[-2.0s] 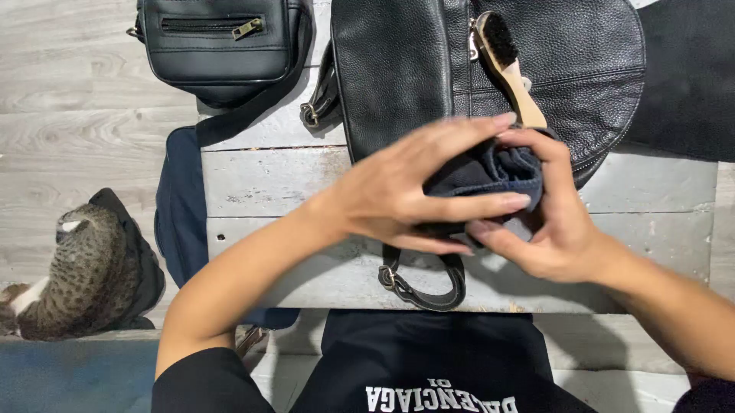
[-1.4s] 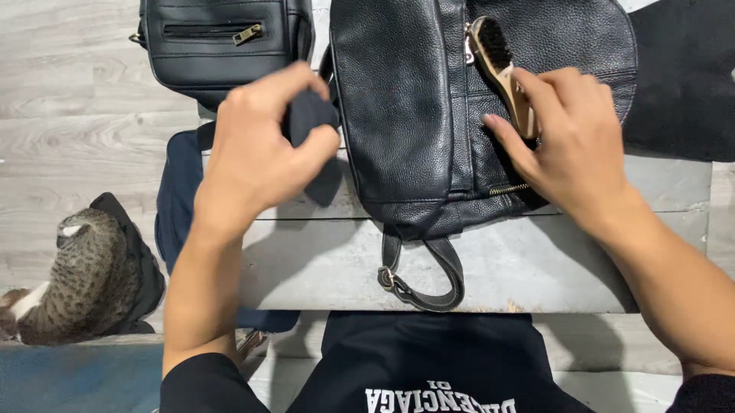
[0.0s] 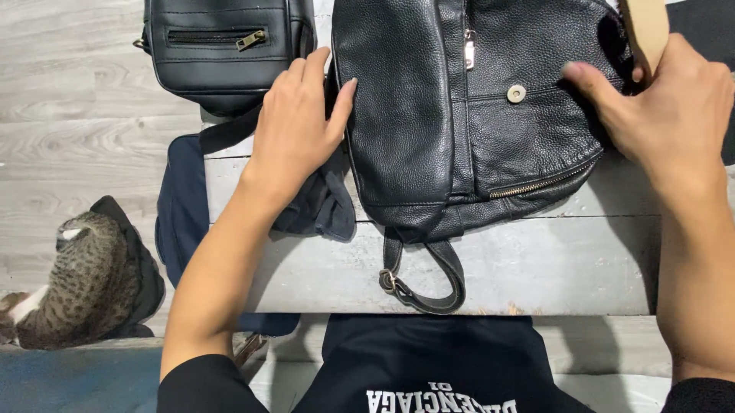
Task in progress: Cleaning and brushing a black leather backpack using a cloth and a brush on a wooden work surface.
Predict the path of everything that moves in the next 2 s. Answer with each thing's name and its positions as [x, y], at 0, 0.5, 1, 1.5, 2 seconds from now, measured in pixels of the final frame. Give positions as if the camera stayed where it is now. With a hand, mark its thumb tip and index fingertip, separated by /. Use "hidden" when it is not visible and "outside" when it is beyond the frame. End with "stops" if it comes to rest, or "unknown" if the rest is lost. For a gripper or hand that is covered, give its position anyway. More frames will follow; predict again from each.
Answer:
wooden-handled brush: [647, 29] [648, 17] [637, 13] [646, 27] hidden
black leather backpack: [471, 109] [479, 107] [490, 106] [483, 107] [497, 121]
left hand: [351, 84]/[326, 49] [382, 113]/[340, 140] [368, 109]/[345, 135] [364, 72]/[357, 37] [395, 201]/[355, 181]
right hand: [570, 66]/[646, 81] [581, 51]/[654, 46] [583, 2]/[609, 8] [590, 36]/[636, 25] [604, 11]/[628, 33]

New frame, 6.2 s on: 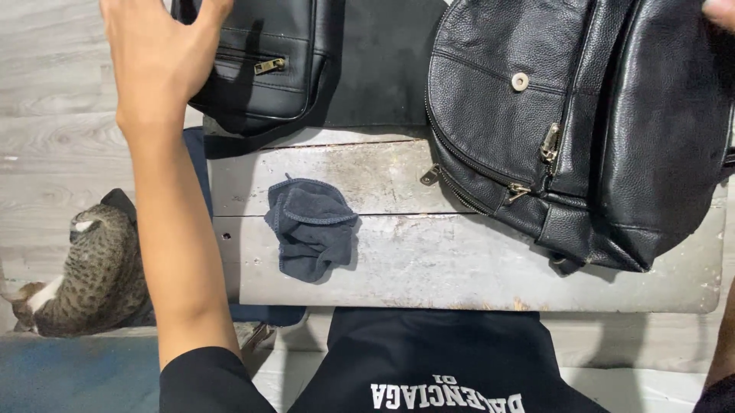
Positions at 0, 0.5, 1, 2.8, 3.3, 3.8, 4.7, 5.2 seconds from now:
wooden-handled brush: hidden hidden hidden hidden hidden [656, 20] [643, 100] [475, 171]
black leather backpack: hidden [567, 137] [567, 137] [564, 115] [508, 87] [503, 79] [518, 80] [522, 80]
small black shoulder bag: hidden [267, 60] [264, 58] hidden hidden [245, 18] stops

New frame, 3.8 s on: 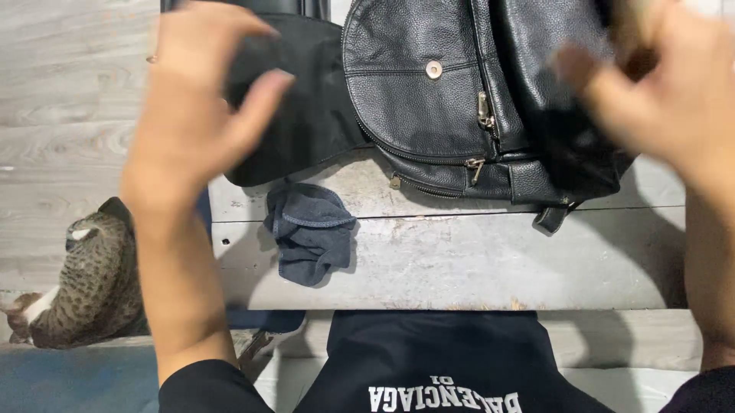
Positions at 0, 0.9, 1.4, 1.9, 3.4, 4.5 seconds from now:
wooden-handled brush: [637, 29] [629, 105] [469, 176] [452, 184] [461, 187] [487, 190]
black leather backpack: [494, 86] [508, 87] [514, 84] stops
left hand: [284, 79]/[267, 41] [412, 153]/[417, 94] [416, 121]/[435, 78] [409, 115]/[434, 80] unknown
right hand: [554, 83]/[610, 79] [583, 161]/[628, 117] [488, 192]/[488, 157] [501, 203]/[445, 172] [510, 206]/[470, 176] [537, 206]/[488, 180]

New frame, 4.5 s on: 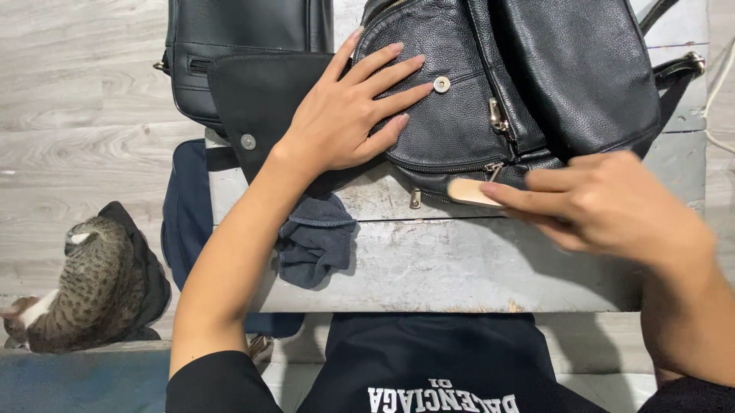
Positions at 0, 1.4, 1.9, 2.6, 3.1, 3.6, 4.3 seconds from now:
wooden-handled brush: [480, 194] [457, 187] [435, 188] [476, 187] [458, 190] [449, 191] [514, 184]
right hand: [529, 209]/[481, 184] [502, 204]/[464, 176] [477, 194]/[441, 181] [506, 209]/[477, 179] [492, 209]/[463, 183] [489, 209]/[458, 185] [536, 214]/[521, 185]

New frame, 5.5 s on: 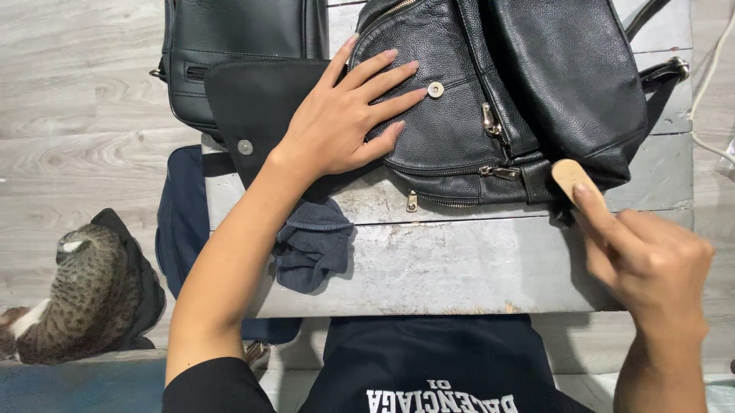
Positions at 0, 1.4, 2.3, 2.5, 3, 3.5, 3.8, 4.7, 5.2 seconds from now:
wooden-handled brush: [578, 187] [571, 185] [548, 183] [533, 185] [510, 191] [476, 194] [469, 190] [407, 184] [447, 194]
right hand: [582, 214]/[570, 189] [581, 213]/[567, 189] [556, 213]/[543, 182] [544, 216]/[538, 187] [527, 218]/[525, 188] [495, 221]/[489, 191] [483, 219]/[475, 189] [454, 194]/[407, 180] [496, 208]/[454, 190]

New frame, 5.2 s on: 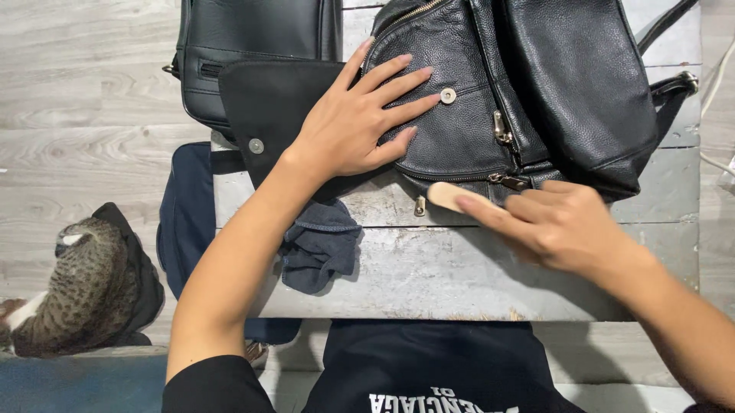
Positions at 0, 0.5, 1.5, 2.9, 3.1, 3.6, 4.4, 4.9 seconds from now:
wooden-handled brush: [457, 200] [508, 205] [547, 213] [640, 167] [654, 165] [547, 207] [514, 200] [501, 194]
right hand: [506, 215]/[465, 196] [547, 234]/[519, 204] [573, 239]/[559, 212] [635, 201]/[656, 167] [646, 201]/[669, 166] [570, 226]/[575, 197] [532, 224]/[535, 196] [515, 223]/[514, 192]

